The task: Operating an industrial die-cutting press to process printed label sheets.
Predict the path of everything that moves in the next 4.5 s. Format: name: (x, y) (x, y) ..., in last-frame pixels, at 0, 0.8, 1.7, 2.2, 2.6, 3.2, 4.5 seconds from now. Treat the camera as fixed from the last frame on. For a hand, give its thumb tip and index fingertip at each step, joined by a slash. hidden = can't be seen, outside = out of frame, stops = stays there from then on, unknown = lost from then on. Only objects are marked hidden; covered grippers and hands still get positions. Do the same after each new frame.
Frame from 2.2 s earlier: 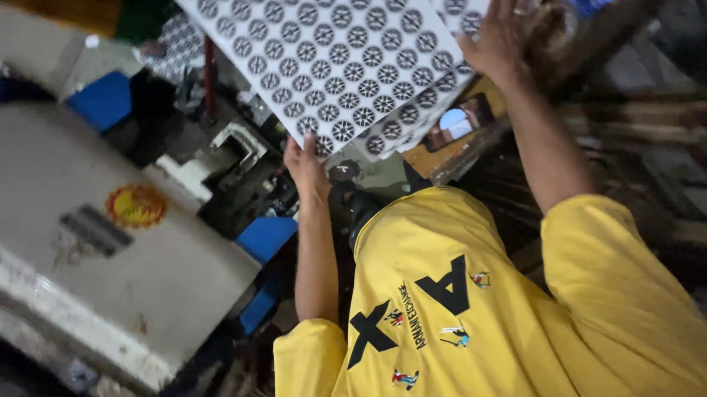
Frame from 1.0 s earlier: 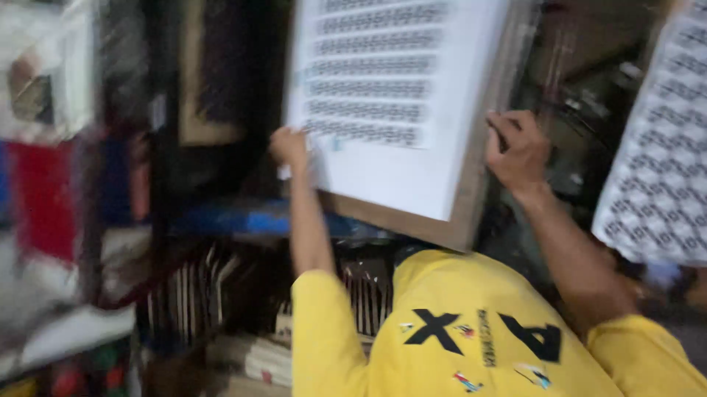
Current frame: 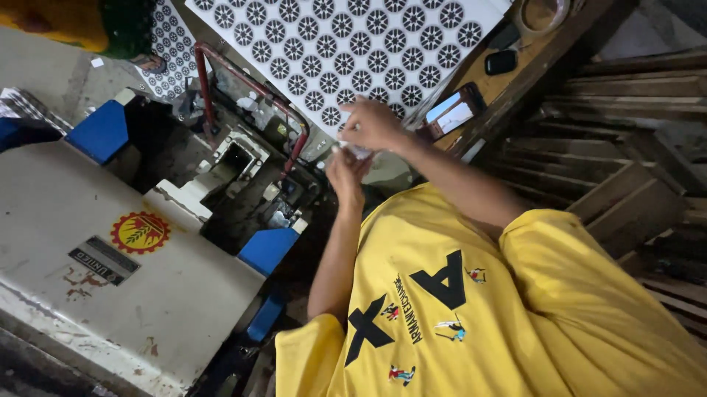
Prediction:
printed label sheet: (353, 50) (210, 158) (133, 231) (133, 231) (133, 231) (133, 231) hidden
left hand: (338, 149)/(351, 146) (205, 274)/(222, 270) (200, 322)/(204, 314) (359, 173)/(356, 166) (349, 147)/(333, 152) (277, 163)/(286, 160) (306, 215)/(307, 206)
right hand: (347, 134)/(353, 135) (279, 135)/(260, 121) (302, 158)/(284, 136) (358, 122)/(345, 99) (340, 147)/(326, 111) (396, 40)/(385, 16) (344, 150)/(333, 114)

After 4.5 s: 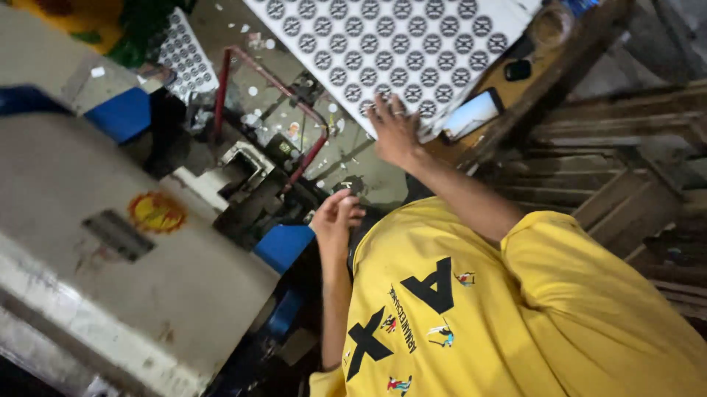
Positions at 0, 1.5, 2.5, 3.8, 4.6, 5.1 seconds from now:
printed label sheet: (387, 44) (197, 177) hidden hidden hidden hidden
printed label sheet: hidden (391, 65) (391, 65) (185, 190) (100, 271) (100, 271)
left hand: (344, 201)/(344, 193) (204, 261)/(209, 263) (365, 194)/(364, 187) (207, 265)/(219, 262) (319, 329)/(325, 330) unknown
right hand: (377, 146)/(369, 109) (248, 170)/(232, 152) (375, 147)/(366, 113) (256, 162)/(242, 140) (340, 138)/(326, 109) (370, 148)/(357, 109)

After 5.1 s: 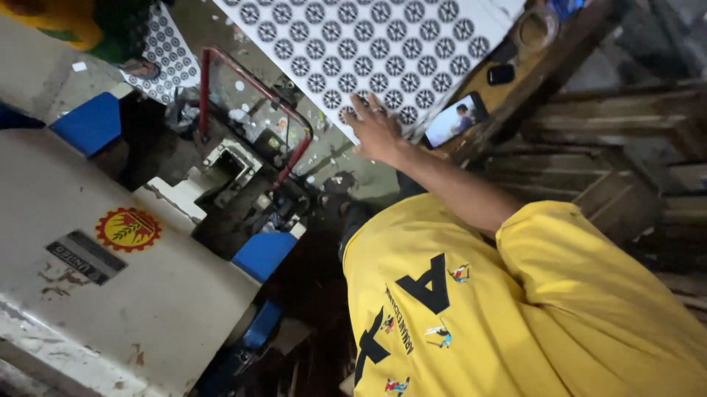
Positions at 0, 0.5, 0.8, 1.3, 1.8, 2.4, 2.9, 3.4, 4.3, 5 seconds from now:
printed label sheet: (370, 44) (370, 44) (370, 44) (370, 44) (370, 44) (370, 44) (364, 68) (237, 140) (122, 222) hidden
right hand: (360, 150)/(347, 110) (354, 153)/(344, 115) (355, 153)/(345, 117) (357, 152)/(346, 115) (356, 150)/(345, 113) (359, 140)/(358, 138) (386, 102)/(385, 78) (342, 105)/(325, 93) (249, 185)/(231, 179) (349, 139)/(347, 132)

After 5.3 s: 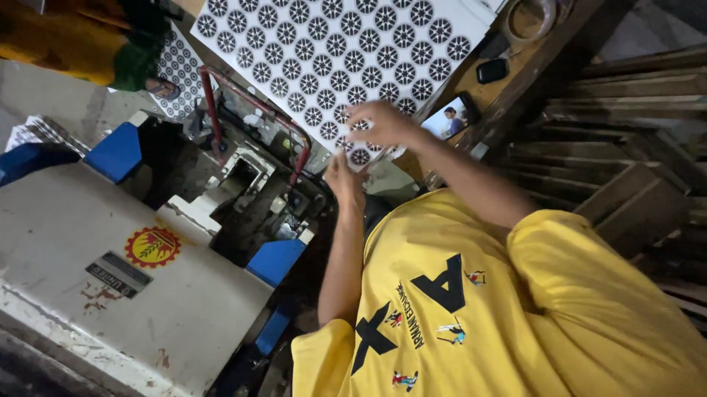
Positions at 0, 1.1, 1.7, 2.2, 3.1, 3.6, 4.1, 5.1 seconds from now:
printed label sheet: (337, 61) (172, 237) hidden hidden (103, 283) hidden hidden hidden
printed label sheet: hidden (409, 47) (409, 47) (409, 47) (349, 75) (176, 219) (108, 290) hidden
printed label sheet: hidden hidden hidden hidden hidden (399, 23) (399, 23) (318, 58)
left hand: (340, 152)/(348, 147) (215, 263)/(222, 265) (294, 254)/(290, 245) (393, 199)/(386, 192) (311, 165)/(314, 160) (209, 256)/(216, 258) (221, 303)/(220, 296) (328, 156)/(341, 160)
right hand: (354, 134)/(356, 124) (243, 200)/(227, 189) (330, 153)/(318, 120) (353, 149)/(350, 131) (428, 50)/(428, 18) (212, 182)/(195, 167) (289, 162)/(272, 147) (342, 131)/(347, 135)

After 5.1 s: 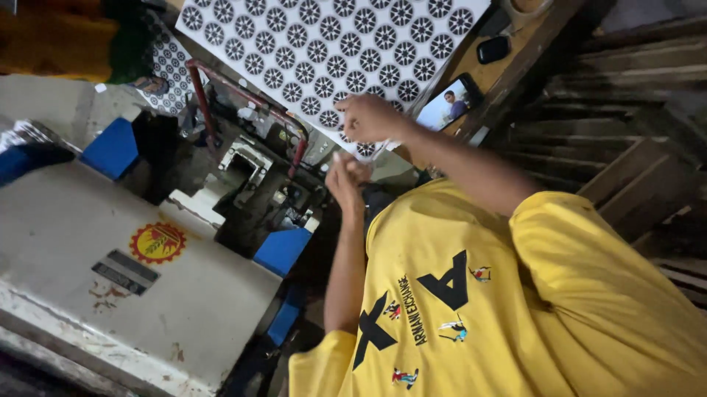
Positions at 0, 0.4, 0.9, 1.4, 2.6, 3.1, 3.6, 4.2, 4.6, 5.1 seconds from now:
printed label sheet: (326, 55) (327, 94) (208, 185) (175, 242) (175, 242) (175, 242) hidden hidden hidden hidden
printed label sheet: hidden outside outside outside (343, 62) (288, 111) (218, 187) hidden hidden hidden
printed label sheet: hidden hidden hidden hidden hidden (343, 81) (343, 81) (343, 81) (343, 81) (323, 90)
left hand: (344, 154)/(356, 158) (292, 212)/(283, 197) (221, 255)/(230, 255) (223, 305)/(226, 299) (349, 152)/(358, 145) (240, 238)/(248, 231) (226, 266)/(232, 267) (300, 239)/(301, 230) (355, 176)/(360, 174) (305, 166)/(308, 157)
right hand: (357, 128)/(361, 132) (415, 62)/(401, 29) (225, 178)/(200, 166) (285, 166)/(266, 160) (352, 125)/(353, 124) (324, 96)/(307, 74) (216, 191)/(201, 188) (356, 147)/(337, 110) (355, 143)/(354, 138) (428, 48)/(428, 18)

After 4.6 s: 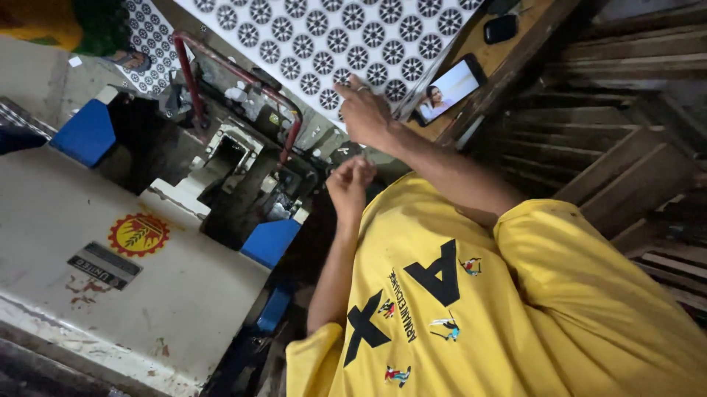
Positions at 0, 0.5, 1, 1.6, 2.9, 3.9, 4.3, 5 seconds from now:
printed label sheet: (331, 39) (328, 60) (191, 182) (166, 231) hidden hidden hidden hidden
printed label sheet: hidden hidden (298, 93) (298, 93) (354, 49) (172, 213) (36, 377) hidden
left hand: (359, 160)/(364, 159) (307, 148)/(309, 138) (216, 249)/(226, 244) (196, 284)/(192, 285) (349, 134)/(359, 130) (214, 242)/(222, 244) (232, 342)/(226, 329) (380, 186)/(378, 182)
right hand: (358, 124)/(358, 119) (447, 15)/outside (249, 139)/(235, 119) (244, 230)/(234, 228) (360, 117)/(354, 80) (227, 162)/(209, 152) (303, 303)/(309, 308) (362, 119)/(338, 80)

